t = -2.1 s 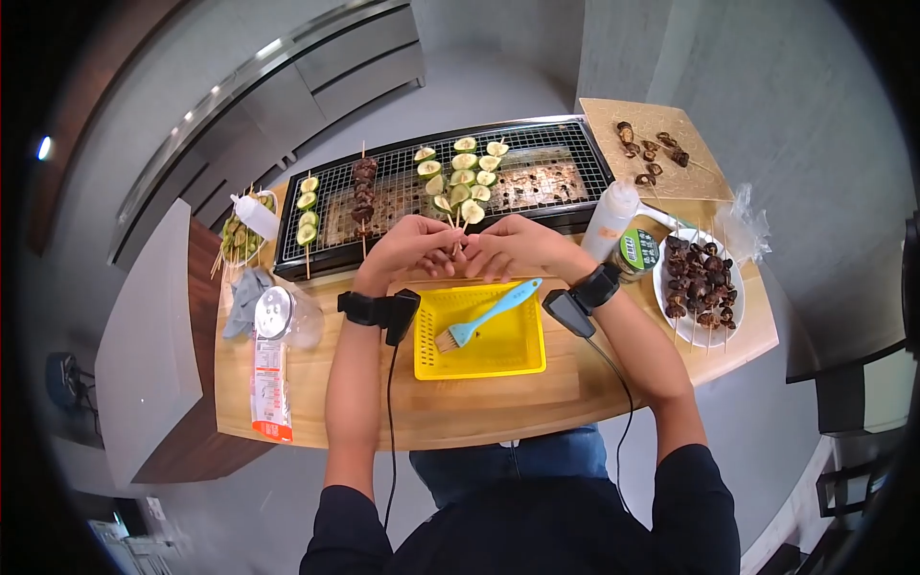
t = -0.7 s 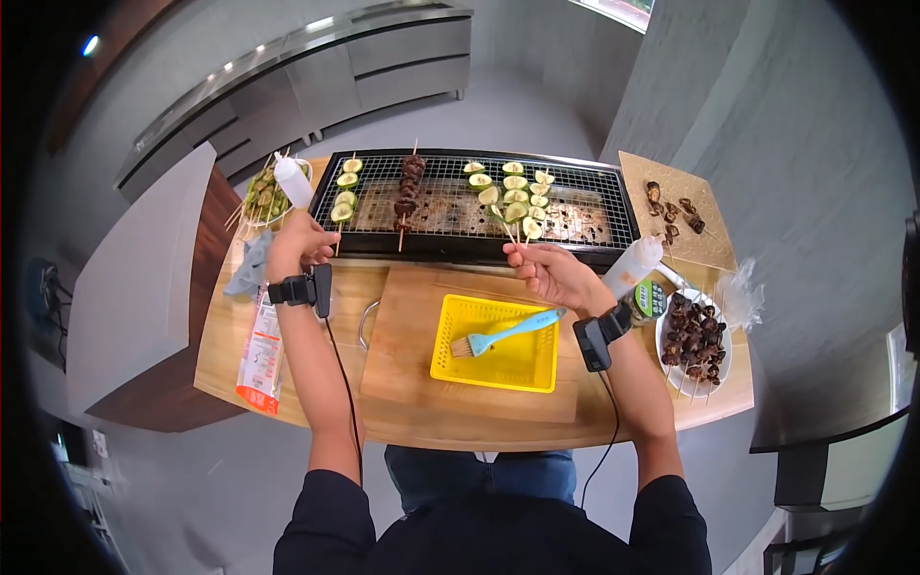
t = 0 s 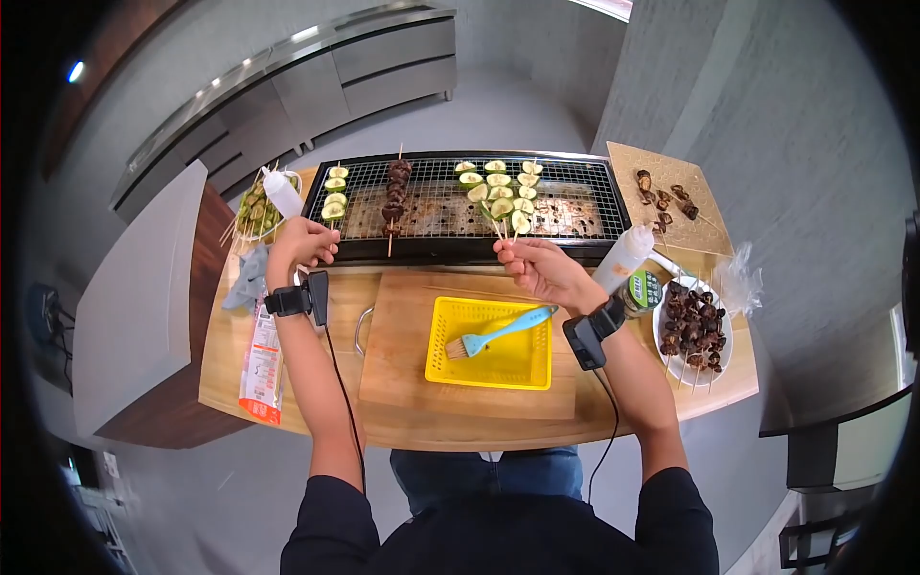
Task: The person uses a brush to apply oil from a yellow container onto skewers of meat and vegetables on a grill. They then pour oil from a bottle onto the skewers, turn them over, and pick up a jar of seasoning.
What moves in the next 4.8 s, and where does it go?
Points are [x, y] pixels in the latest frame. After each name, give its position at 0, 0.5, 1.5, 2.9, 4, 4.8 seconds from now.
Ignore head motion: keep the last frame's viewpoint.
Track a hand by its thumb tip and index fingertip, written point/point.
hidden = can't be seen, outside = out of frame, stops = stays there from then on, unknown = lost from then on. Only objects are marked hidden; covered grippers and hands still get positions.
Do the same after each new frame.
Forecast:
bunch of zucchini skewers: [499, 193] [511, 157] [692, 193] [675, 208] stops
single zucchini skewer: [335, 194] [384, 153] [677, 197] [652, 201] stops
left hand: [334, 237]/[331, 246] [377, 199]/[379, 210] [697, 233]/[695, 234] [688, 329]/[670, 339] [682, 372]/[680, 385] [682, 371]/[682, 377]
right hand: [508, 244]/[496, 248] [527, 222]/[511, 231] [706, 230]/[702, 235] [746, 308]/[738, 319] [705, 382]/[686, 392] [709, 379]/[687, 389]

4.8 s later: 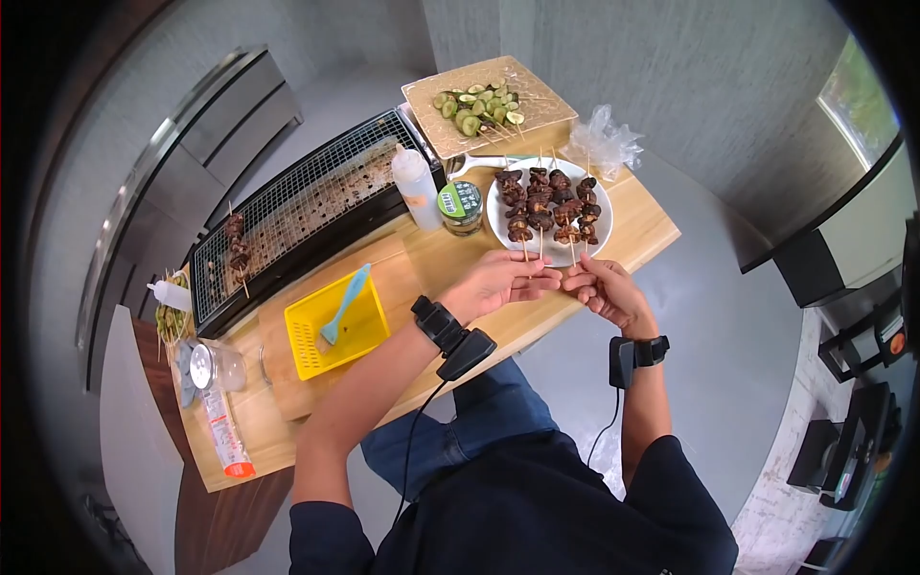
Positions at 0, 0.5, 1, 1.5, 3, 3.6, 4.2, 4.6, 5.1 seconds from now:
dark mushroom skewer: [515, 206] [513, 201] [505, 195] [499, 168] [254, 209] [261, 220] stops
dark mushroom skewer: [539, 200] [537, 197] [530, 195] [526, 171] [268, 202] [267, 206] stops
dark mushroom skewer: [563, 208] [563, 207] [559, 208] [563, 183] [298, 190] [295, 199] stops
dark mushroom skewer: [588, 210] [587, 210] [588, 205] [599, 175] [300, 169] [303, 183] [308, 186] stops
left hand: [540, 258]/[550, 264] [530, 249]/[537, 255] [522, 252]/[531, 257] [519, 236]/[531, 241] [270, 241]/[283, 245] [277, 246]/[284, 262] [269, 258]/[272, 279] [261, 260]/[264, 283] [254, 250]/[254, 258]
right hand: [587, 251]/[568, 272] [584, 244]/[561, 263] [569, 250]/[561, 262] [582, 234]/[572, 245] [305, 215]/[311, 230] [304, 228]/[312, 242] [316, 228]/[332, 236] [319, 220]/[338, 234] [326, 215]/[339, 226]

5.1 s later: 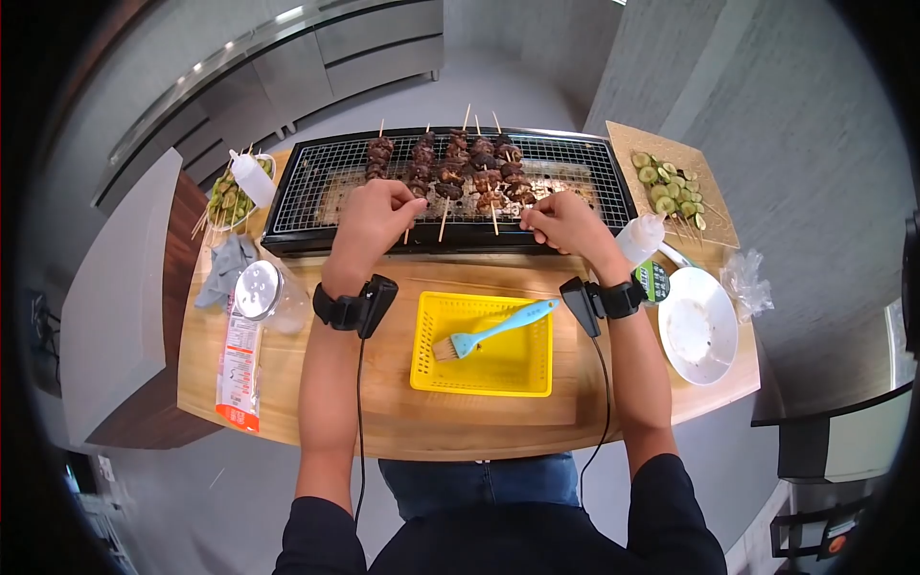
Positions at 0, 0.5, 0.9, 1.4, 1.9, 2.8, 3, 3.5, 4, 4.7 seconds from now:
dark mushroom skewer: [512, 170] [516, 168] [565, 149] [564, 176] stops
small green zucchini piece: hidden hidden [512, 169] [512, 169] [512, 169] [512, 169] [518, 168] [695, 212] [704, 334] [704, 334]
left hand: [420, 200]/[408, 207] [439, 219]/[430, 226] [439, 218]/[431, 225] [449, 225]/[442, 231] [444, 229]/[438, 234] [438, 229]/[430, 229] [434, 227]/[427, 225] [442, 230]/[432, 231] stops
right hand: [526, 216]/[529, 234] [529, 214]/[531, 227] [569, 198]/[572, 213] [573, 213]/[579, 231] [569, 209]/[570, 208] [535, 154]/[533, 147] [536, 146]/[537, 139] [718, 205]/[721, 205] [717, 246]/[722, 241] [669, 234]/[678, 192]

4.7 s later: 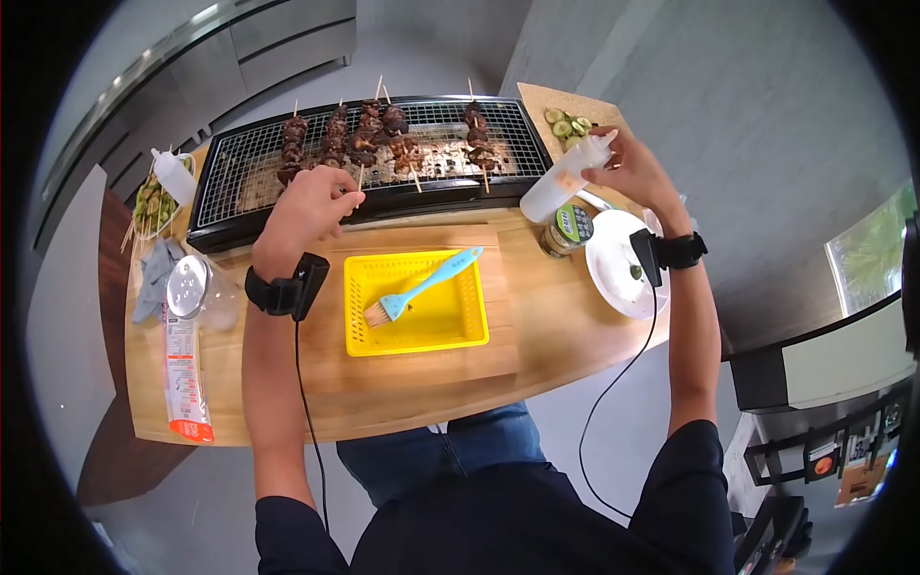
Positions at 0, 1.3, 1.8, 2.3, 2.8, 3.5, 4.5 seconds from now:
dark mushroom skewer: [479, 137] [479, 137] [479, 135] [482, 136] [523, 137] [510, 133] [502, 120]
squeeze bottle with orange label: [563, 178] [605, 180] stops
left hand: [360, 196]/[352, 199] [367, 200]/[357, 203] [361, 199]/[358, 200] [369, 197]/[362, 202] [371, 193]/[361, 207] [373, 195]/[360, 211] [376, 200]/[368, 213]
right hand: [585, 174]/[591, 136] [632, 145]/[649, 118] [488, 169]/[502, 180] [504, 171]/[513, 181] [531, 165]/[539, 176] [521, 167]/[532, 180] [444, 174]/[453, 186]

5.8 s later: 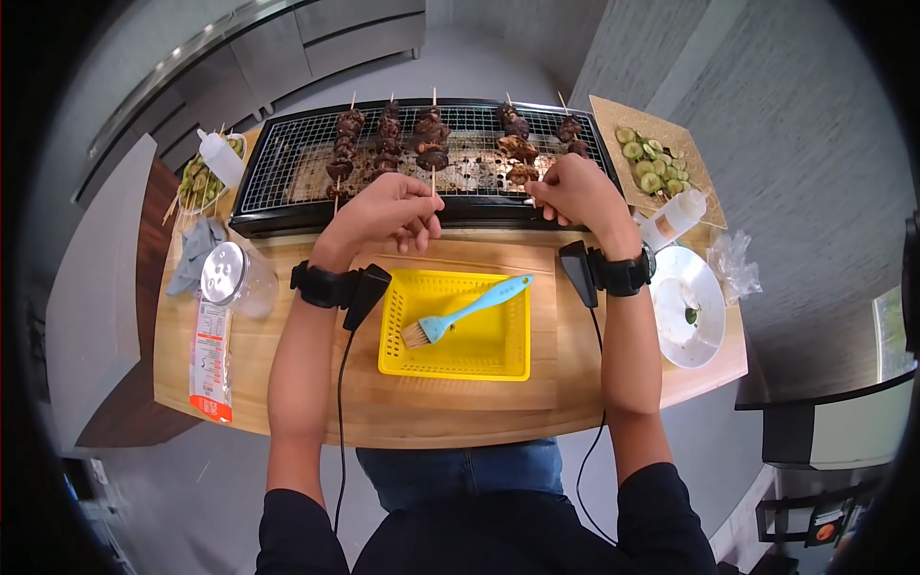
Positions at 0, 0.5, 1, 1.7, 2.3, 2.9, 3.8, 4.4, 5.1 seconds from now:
dark mushroom skewer: [431, 138] [448, 141] [447, 141] [464, 146] [432, 135] [476, 138] [457, 139] [440, 138] [440, 139]
dark mushroom skewer: [516, 144] [517, 143] [516, 145] [516, 145] [516, 144] [521, 147] [527, 142] [507, 143] [489, 146]
left hand: [439, 205]/[439, 213] [443, 201]/[447, 209] [439, 200]/[432, 213] [447, 204]/[438, 222] [421, 196]/[423, 218] [437, 192]/[437, 207] [438, 193]/[435, 202] stops
right hand: [528, 186]/[547, 206] [529, 183]/[547, 203] [530, 189]/[547, 202] [530, 194]/[544, 205] [529, 193]/[542, 205] [540, 183]/[546, 196] [530, 188]/[540, 200] [528, 188]/[535, 200] [503, 196]/[513, 213]

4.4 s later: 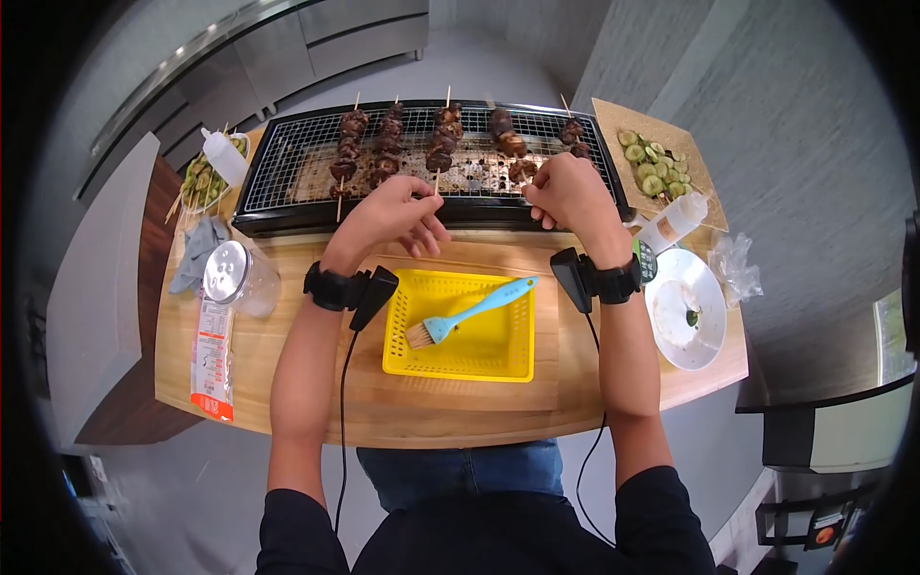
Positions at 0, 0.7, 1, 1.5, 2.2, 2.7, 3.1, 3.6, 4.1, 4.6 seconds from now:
dark mushroom skewer: [444, 139] [444, 140] [444, 140] [457, 128] [446, 139] [446, 139] [446, 139] [449, 136] [465, 137] [468, 144]
dark mushroom skewer: [510, 145] [493, 148] [492, 150] [493, 146] [513, 145] [503, 145] [501, 146] [503, 143] [552, 140] [522, 146]
right hand: [531, 190]/[539, 201] [507, 197]/[516, 215] [498, 203]/[508, 220] [516, 185]/[519, 202] [537, 188]/[544, 207] [518, 187]/[526, 212] [508, 189]/[518, 212] [527, 186]/[532, 202] [568, 176]/[576, 196] [535, 191]/[543, 208]

